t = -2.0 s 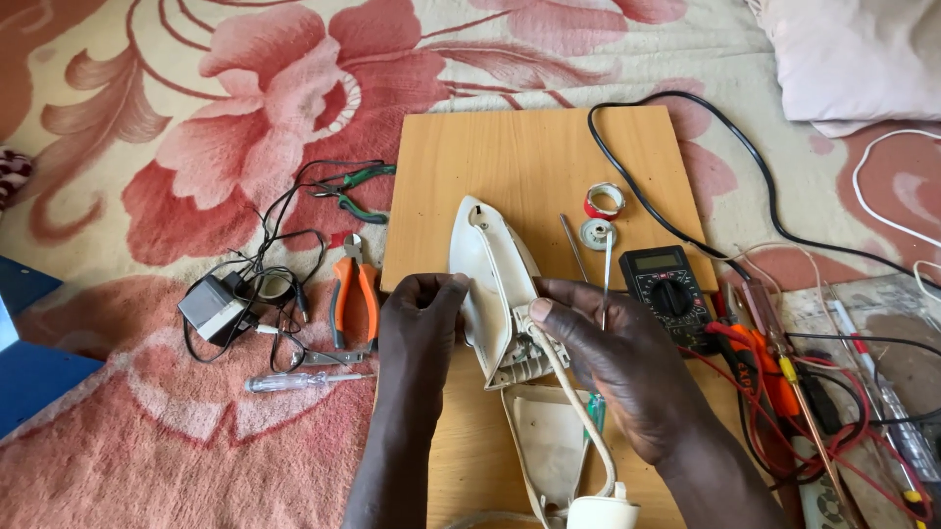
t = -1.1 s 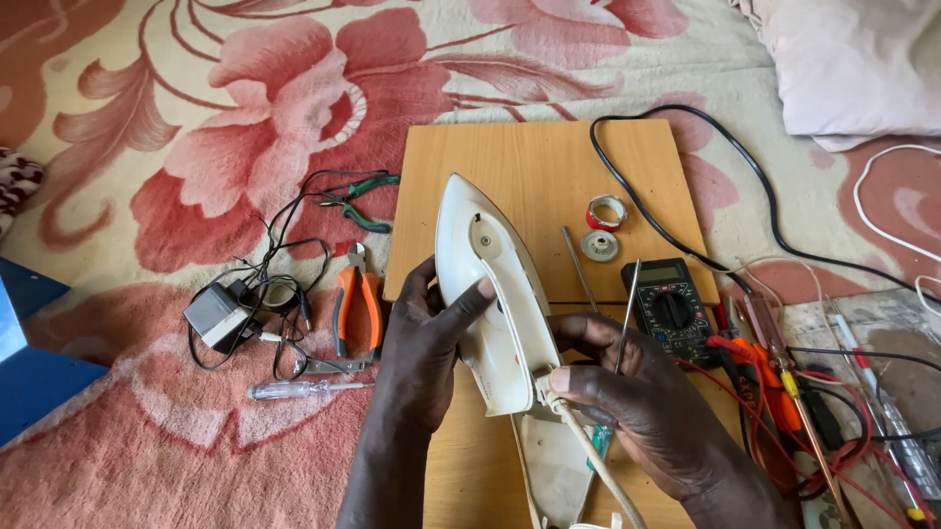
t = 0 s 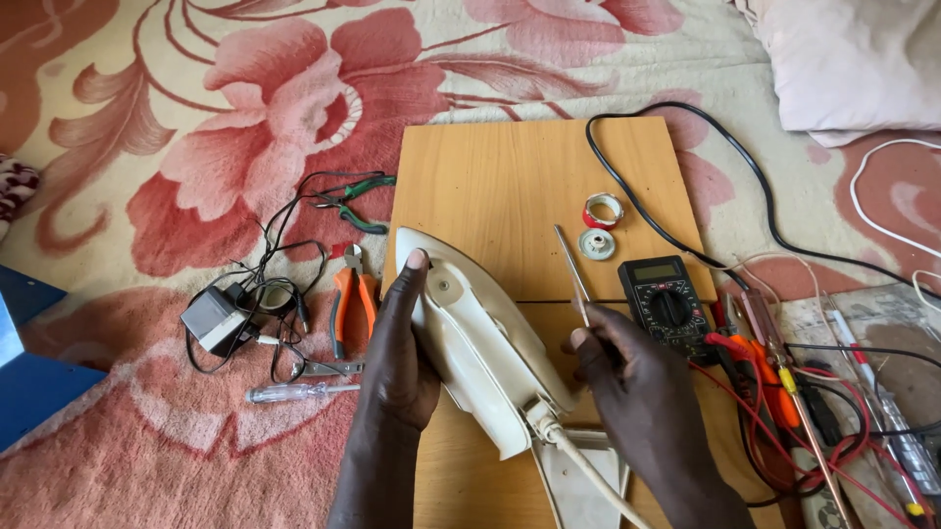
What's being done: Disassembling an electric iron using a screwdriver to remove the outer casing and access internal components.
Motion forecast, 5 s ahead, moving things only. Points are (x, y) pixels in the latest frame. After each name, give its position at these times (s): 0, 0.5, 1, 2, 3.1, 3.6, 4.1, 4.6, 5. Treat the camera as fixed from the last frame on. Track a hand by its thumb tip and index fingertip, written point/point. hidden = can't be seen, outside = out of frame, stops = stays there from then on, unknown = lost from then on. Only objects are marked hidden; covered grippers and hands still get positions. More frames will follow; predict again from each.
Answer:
white electric iron: (479, 341) (500, 360) (511, 368) (515, 383) (522, 386) (532, 387) stops
green-handled screwdriver: (585, 316) hidden hidden (601, 396) stops
red-handled screwdriver: (572, 264) (572, 264) (594, 314) (552, 222) (533, 223) (552, 211) (532, 209) (555, 218) (566, 190)
left hand: (417, 257)/(440, 246) (451, 267)/(472, 269) (432, 269)/(473, 274) (477, 268)/(460, 315) (486, 265)/(477, 311) (499, 264)/(495, 288) (501, 263)/(496, 274) stops
right hand: (576, 337)/(573, 306) (579, 351)/(569, 327) (608, 372)/(619, 323) (590, 224)/(686, 102) (560, 247)/(638, 103) (508, 273)/(531, 267) (518, 279)/(504, 252) (507, 283)/(515, 256) (509, 268)/(510, 245)

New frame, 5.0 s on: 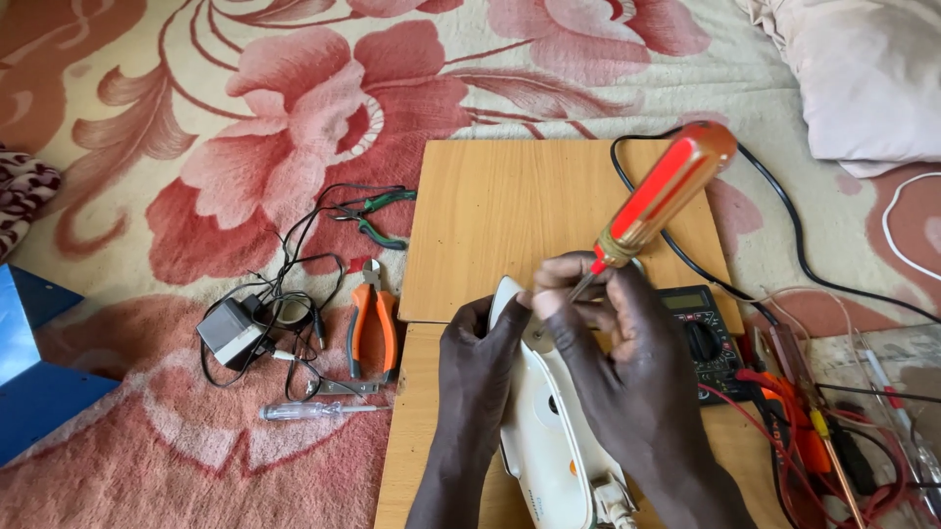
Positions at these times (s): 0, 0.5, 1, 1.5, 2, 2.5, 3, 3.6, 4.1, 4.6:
red-handled screwdriver: (625, 238) (611, 237) (687, 199) (744, 224) (586, 231) (555, 247) (672, 224) (653, 197) (566, 305) (590, 288)
left hand: (526, 290)/(518, 302) (527, 290)/(517, 302) (524, 295)/(493, 277) (541, 308)/(545, 282) (519, 301)/(539, 310) (529, 302)/(554, 301) (546, 300)/(558, 331) (549, 299)/(561, 331) (527, 291)/(544, 295) (502, 296)/(517, 292)
right hand: (545, 302)/(546, 277) (549, 301)/(543, 283) (593, 279)/(598, 240) (636, 260)/(641, 244) (574, 299)/(564, 291) (547, 316)/(537, 308) (651, 276)/(645, 274) (658, 236)/(652, 225) (547, 379)/(562, 326) (563, 369)/(565, 310)

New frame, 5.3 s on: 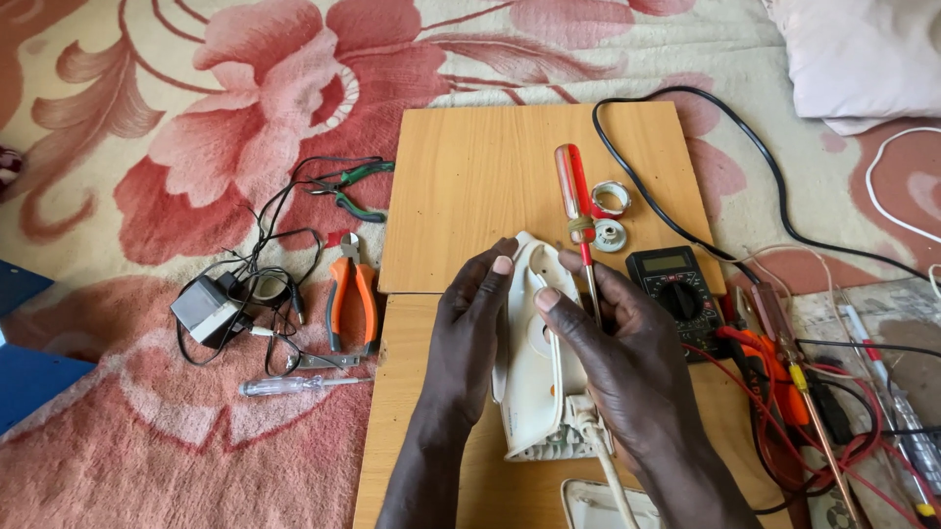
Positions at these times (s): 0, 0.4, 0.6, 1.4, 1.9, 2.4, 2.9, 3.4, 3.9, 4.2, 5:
white electric iron: (541, 350) (541, 343) (535, 333) (532, 330) (538, 321) (495, 298) (492, 294) (499, 281) stops
green-handled screwdriver: hidden hidden hidden hidden hidden hidden (586, 303) (594, 299) (602, 294) (607, 291) (718, 405)
red-handled screwdriver: (582, 232) (575, 231) (568, 230) (583, 296) (559, 252) (586, 271) (501, 268) stops
left hand: (507, 262)/(521, 241) (503, 258)/(526, 247) (499, 259)/(518, 249) (502, 305)/(468, 307) (559, 313)/(495, 308) (472, 272)/(493, 247) (466, 264)/(494, 257) (458, 265)/(487, 266) (464, 271)/(484, 258) (471, 273)/(486, 257) (461, 261)/(481, 248)
right hand: (548, 295)/(557, 253) (545, 284)/(552, 247) (559, 284)/(554, 236) (581, 316)/(581, 317) (572, 338)/(570, 320) (597, 308)/(573, 303) (573, 343)/(559, 317) (584, 348)/(562, 309) (593, 343)/(583, 296) (612, 322)/(611, 265) (716, 301)/(694, 282)

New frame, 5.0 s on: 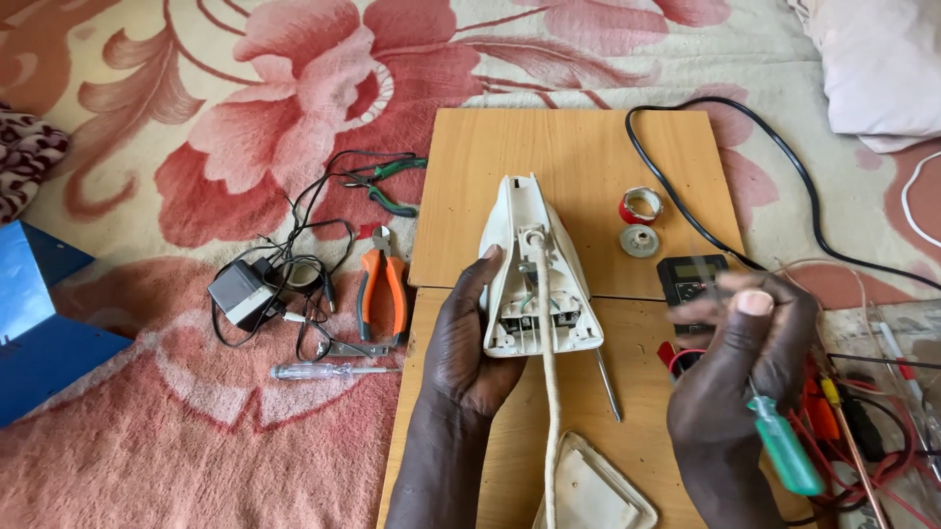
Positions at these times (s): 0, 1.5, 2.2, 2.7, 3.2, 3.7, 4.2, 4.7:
white electric iron: (532, 269) (531, 264) (517, 263) (515, 263) (514, 262) (517, 262) (514, 261) (522, 262)
green-handled screwdriver: (759, 404) (657, 411) (783, 404) (680, 438) (682, 417) (661, 427) (646, 438) (652, 429)
left hand: (499, 254)/(517, 243) (485, 254)/(529, 233) (463, 251)/(521, 230) (465, 250)/(527, 232) (464, 250)/(523, 232) (465, 251)/(529, 238) (463, 251)/(544, 243) (473, 251)/(544, 250)
right hand: (760, 302)/(734, 284) (626, 322)/(617, 281) (665, 338)/(636, 322) (572, 358)/(560, 343) (563, 364)/(564, 356) (536, 359)/(552, 354) (531, 366)/(543, 361) (537, 361)/(544, 349)

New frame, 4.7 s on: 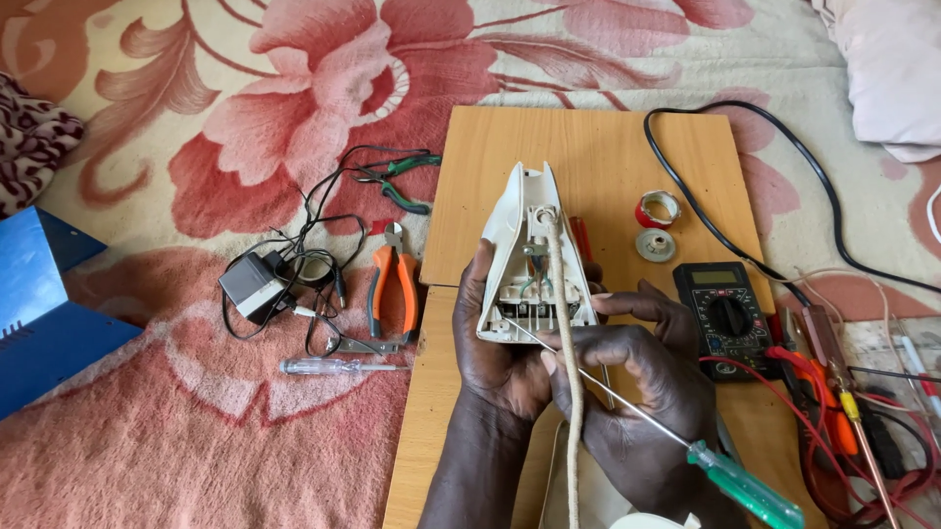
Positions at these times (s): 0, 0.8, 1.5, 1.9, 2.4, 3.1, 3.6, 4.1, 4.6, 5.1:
green-handled screwdriver: (665, 431) (672, 416) (642, 433) (627, 436) (695, 433) (672, 417) (649, 420) (667, 419) (698, 420) (651, 442)
left hand: (485, 246)/(556, 247) (485, 241)/(558, 240) (485, 241)/(561, 239) (481, 239)/(566, 243) (487, 242)/(565, 240) (485, 243)/(568, 242) (480, 224)/(568, 235) (487, 241)/(561, 237) stops
right hand: (548, 359)/(555, 347) (556, 352)/(574, 354) (546, 351)/(562, 374) (545, 364)/(564, 368) (563, 356)/(585, 362) (542, 347)/(559, 347) (539, 346)/(553, 343) (548, 346)/(554, 338) (570, 342)/(591, 349) (558, 347)/(585, 368)

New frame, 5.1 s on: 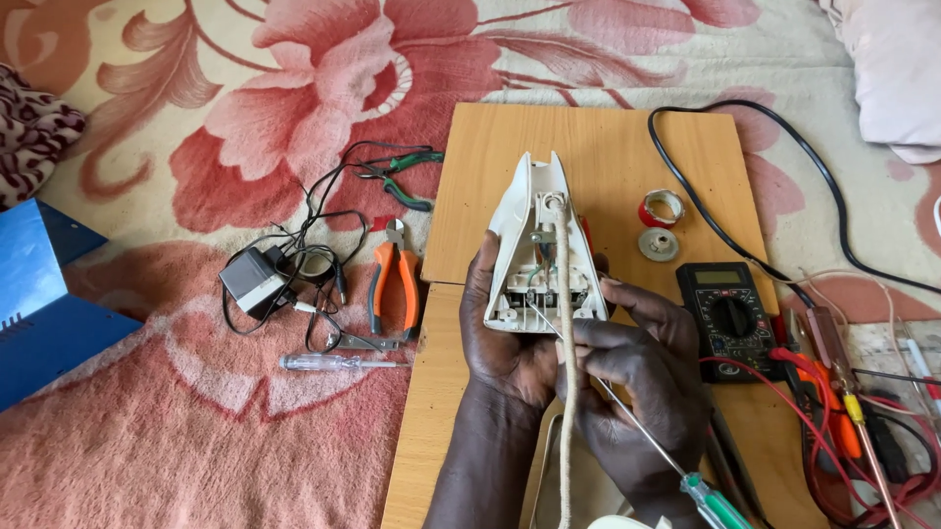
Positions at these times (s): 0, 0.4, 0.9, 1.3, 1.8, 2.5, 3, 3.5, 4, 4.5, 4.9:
white electric iron: (543, 248) (539, 246) (534, 246) (538, 246) (536, 245) (531, 241) (529, 241) (544, 245) (561, 234) stops
green-handled screwdriver: (654, 444) (639, 445) (644, 442) (679, 436) (694, 431) (617, 437) (617, 435) (699, 423) (697, 413) (789, 267) (645, 239)
left hand: (492, 237)/(562, 233) (487, 235)/(557, 230) (486, 233)/(547, 224) (492, 232)/(543, 212) (491, 232)/(542, 211) (480, 229)/(531, 211) (482, 228)/(527, 206) (499, 235)/(539, 216) (542, 247)/(573, 238) (534, 244)/(558, 240) (538, 242)/(560, 246)
right hand: (560, 347)/(588, 368) (551, 351)/(581, 375) (549, 354)/(572, 361) (580, 354)/(606, 363) (587, 352)/(605, 357) (561, 347)/(574, 371) (563, 336)/(575, 363) (622, 334)/(640, 343) (617, 317)/(636, 321) (669, 302)/(644, 326) (618, 302)/(615, 333)

